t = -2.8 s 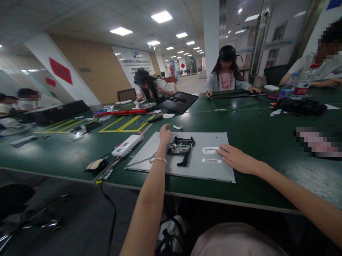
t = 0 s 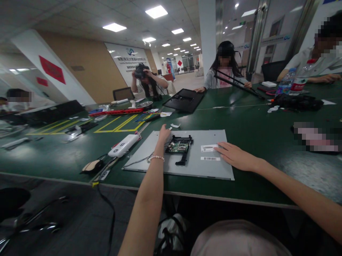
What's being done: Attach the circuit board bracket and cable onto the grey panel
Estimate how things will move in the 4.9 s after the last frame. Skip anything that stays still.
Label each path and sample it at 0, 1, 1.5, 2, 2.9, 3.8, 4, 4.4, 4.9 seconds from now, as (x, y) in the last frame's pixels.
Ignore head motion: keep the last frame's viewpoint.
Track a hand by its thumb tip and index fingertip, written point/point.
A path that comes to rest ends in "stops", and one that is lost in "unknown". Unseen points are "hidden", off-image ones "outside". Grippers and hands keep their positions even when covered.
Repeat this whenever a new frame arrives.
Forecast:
grey panel with circuit board bracket: (183, 153) (183, 153) (185, 152) (186, 151) (201, 150) (221, 149) (221, 149) (223, 149) (225, 149)
right hand: (221, 157)/(215, 149) (222, 157)/(215, 149) (224, 156)/(217, 147) (229, 137)/(229, 129) (244, 128)/(253, 120) (261, 123)/(270, 118) (261, 123)/(270, 118) (259, 124)/(268, 117) (253, 130)/(257, 121)

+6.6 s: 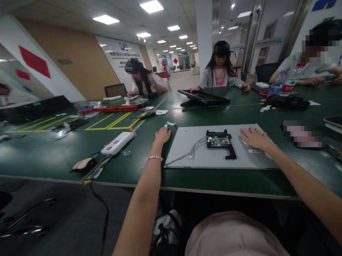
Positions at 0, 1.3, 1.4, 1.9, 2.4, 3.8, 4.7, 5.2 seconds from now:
left hand: (170, 130)/(170, 130) (202, 137)/(205, 138) (203, 139)/(206, 140) (205, 145)/(208, 146) (201, 144)/(207, 147) (185, 130)/(178, 129) (181, 128)/(178, 128) (181, 127)/(178, 125)
right hand: (241, 135)/(243, 130) (241, 134)/(243, 130) (241, 134)/(242, 130) (240, 135)/(243, 130) (241, 135)/(243, 130) (240, 134)/(242, 130) (240, 134)/(242, 130) (232, 133)/(231, 125)

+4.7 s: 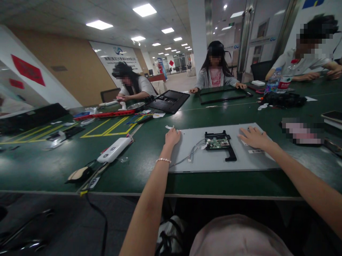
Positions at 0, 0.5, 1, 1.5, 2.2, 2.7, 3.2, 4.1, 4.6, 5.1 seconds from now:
short white ribbon cable: (169, 127) (169, 122) (173, 109) (194, 107) (216, 128) (236, 147) (238, 147) (235, 147) stops
left hand: (179, 131)/(176, 131) (179, 131)/(176, 128) (176, 124)/(179, 121) (191, 123)/(193, 114) (232, 149)/(235, 148) (228, 152)/(232, 149) (242, 163)/(239, 152) (237, 165)/(239, 151) stops
right hand: (239, 135)/(241, 130) (231, 134)/(229, 126) (230, 134)/(227, 128) (233, 127)/(229, 121) (239, 148)/(230, 143) (244, 147)/(237, 147) (244, 150)/(237, 150) (241, 163)/(233, 151) stops

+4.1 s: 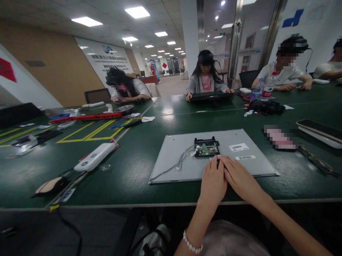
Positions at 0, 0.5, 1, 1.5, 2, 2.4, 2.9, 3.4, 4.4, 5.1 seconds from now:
left hand: (221, 173)/(223, 159) (222, 173)/(223, 160) (221, 173)/(223, 160) (221, 173)/(223, 160) (221, 174)/(223, 160) (221, 173)/(222, 160) (221, 173)/(223, 160) (222, 173)/(223, 160) (220, 172)/(221, 157) (182, 164)/(176, 154)
right hand: (225, 171)/(218, 159) (225, 172)/(218, 159) (224, 172)/(219, 159) (224, 172)/(219, 159) (224, 171)/(220, 159) (224, 171)/(220, 159) (224, 172)/(220, 159) (224, 171)/(220, 160) (225, 171)/(224, 152) (261, 160)/(259, 151)

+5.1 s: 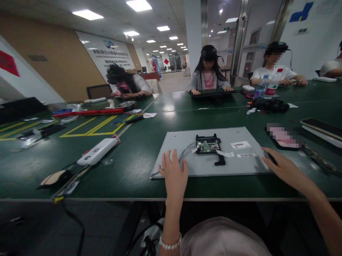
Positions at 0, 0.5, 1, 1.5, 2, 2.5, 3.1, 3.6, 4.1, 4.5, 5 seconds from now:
grey panel with circuit board bracket: (211, 151) (203, 152) (183, 152) (170, 152) (164, 152) stops
short white ribbon cable: (225, 154) (225, 154) (225, 154) (171, 154) (166, 152) (165, 151) (161, 127) (157, 128) stops
grey wire cable: (182, 154) (182, 154) (182, 154) (182, 154) (182, 154) (182, 154) (182, 154) (182, 154) (115, 165) (116, 165) (145, 148)
left hand: (183, 160)/(178, 150) (185, 163)/(181, 152) (186, 163)/(183, 152) (186, 164)/(183, 153) (186, 165)/(183, 154) (186, 164)/(184, 157) (161, 125)/(160, 121) (157, 135)/(160, 134) (148, 154)/(154, 147) (147, 155)/(153, 148) (151, 127)/(154, 126)
right hand: (263, 158)/(261, 149) (249, 166)/(246, 153) (222, 178)/(217, 163) (205, 183)/(202, 163) (198, 176)/(196, 164) (196, 162)/(191, 154) stops

